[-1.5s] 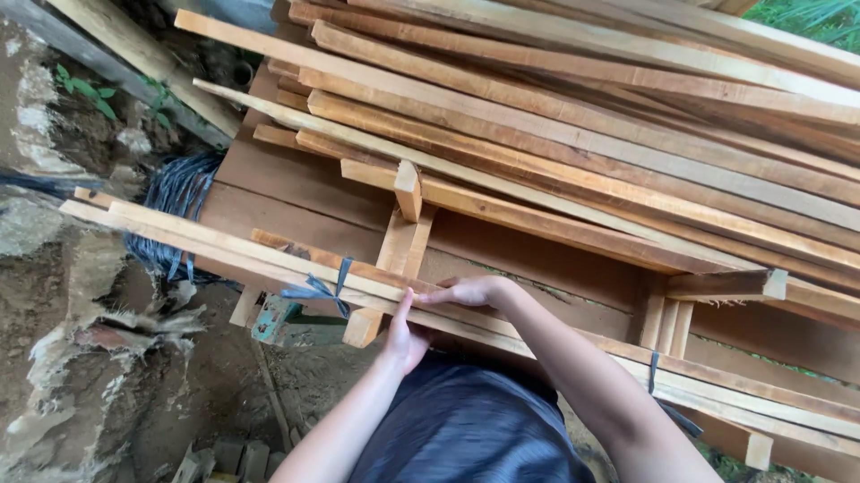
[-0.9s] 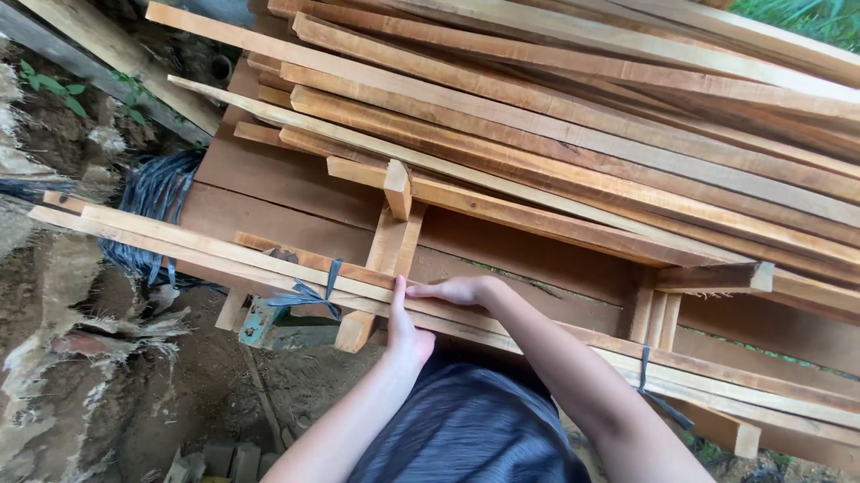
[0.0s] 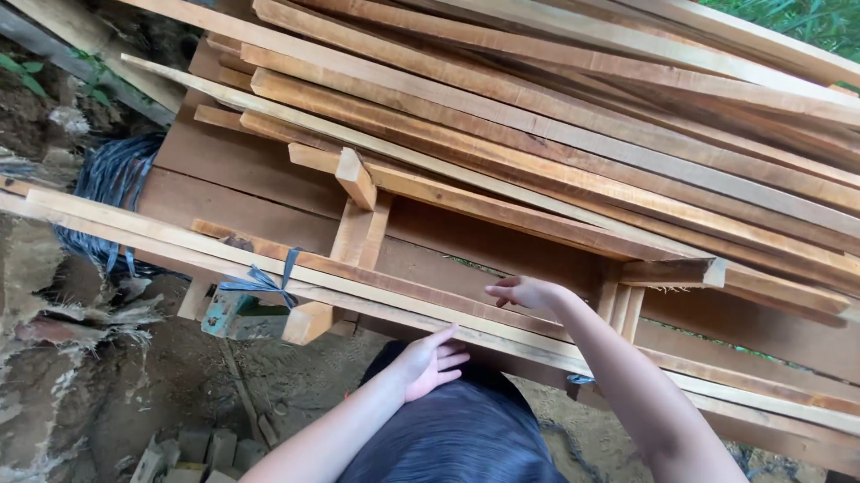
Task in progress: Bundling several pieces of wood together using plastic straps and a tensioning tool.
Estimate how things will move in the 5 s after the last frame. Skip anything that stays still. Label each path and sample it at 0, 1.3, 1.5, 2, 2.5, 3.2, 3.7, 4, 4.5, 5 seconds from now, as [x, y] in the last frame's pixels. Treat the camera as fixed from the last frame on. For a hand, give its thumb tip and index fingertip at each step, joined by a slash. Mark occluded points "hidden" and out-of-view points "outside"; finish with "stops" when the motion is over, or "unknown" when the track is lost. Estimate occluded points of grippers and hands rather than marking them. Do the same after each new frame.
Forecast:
strapped bundle of wooden slats: [441, 315] [452, 306] [454, 301] [455, 290] [452, 291] [466, 297] [462, 294] [462, 297] [479, 299] [507, 299]
left hand: [451, 327]/[462, 335] [474, 318]/[477, 327] [479, 302]/[486, 321] [469, 307]/[480, 315] [464, 315]/[467, 314] [500, 340]/[494, 351] [498, 317]/[490, 274] [497, 317]/[490, 272] [559, 320]/[552, 273] [650, 328]/[644, 288]
right hand: [486, 290]/[492, 293] [480, 276]/[483, 300] [485, 274]/[493, 297] [493, 262]/[514, 278] [486, 276]/[514, 275] [508, 288]/[519, 264] [503, 306]/[540, 276] [502, 307]/[539, 277] [564, 289]/[566, 269] [797, 359]/[857, 368]

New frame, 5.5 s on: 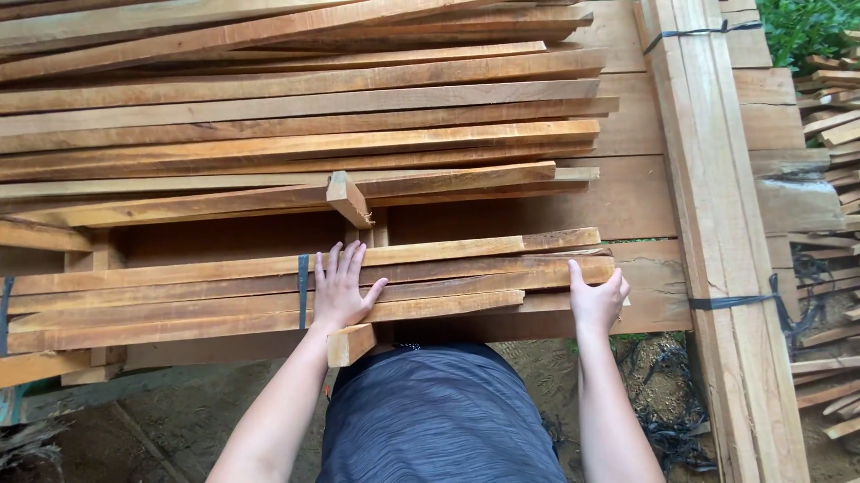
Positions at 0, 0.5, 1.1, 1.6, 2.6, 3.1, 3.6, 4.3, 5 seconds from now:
strapped bundle of wooden slats: [188, 302] [188, 298] [194, 294] [194, 295] [162, 301] [136, 309] [150, 301] [69, 294] [82, 294]
left hand: [385, 282]/[364, 247] [388, 283]/[367, 249] [391, 284]/[369, 246] [391, 283]/[371, 247] [265, 314]/[254, 285] [106, 357]/[103, 384] [75, 311]/[124, 334] outside outside
right hand: [565, 265]/[614, 271] [552, 271]/[588, 276] [535, 282]/[563, 277] [521, 293]/[541, 279] [253, 260]/[260, 243] [111, 297]/[157, 265] [137, 294]/[187, 282] outside outside/[3, 272]

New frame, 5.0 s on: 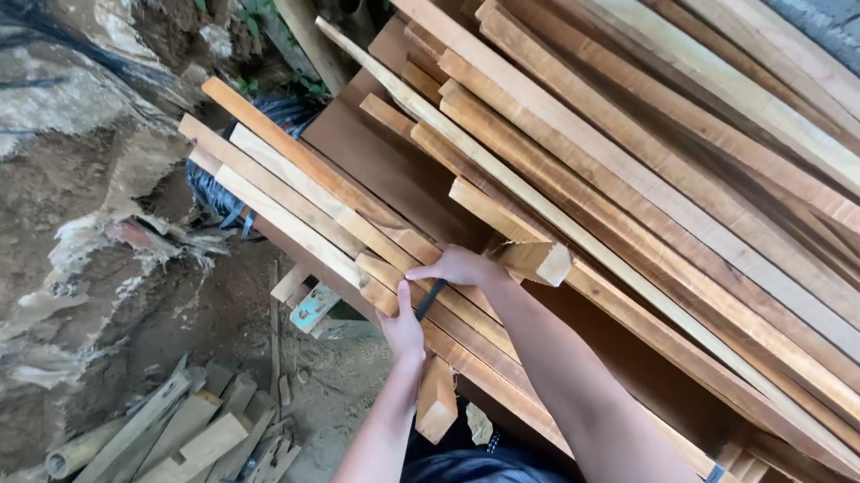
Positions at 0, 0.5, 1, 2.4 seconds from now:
strapped bundle of wooden slats: [537, 382] [556, 391] [593, 449] outside
left hand: [408, 278]/[384, 294] [391, 295]/[389, 300] [559, 477]/[524, 457] outside
right hand: [405, 280]/[434, 258] [477, 320]/[490, 281] [647, 473]/[661, 443] outside

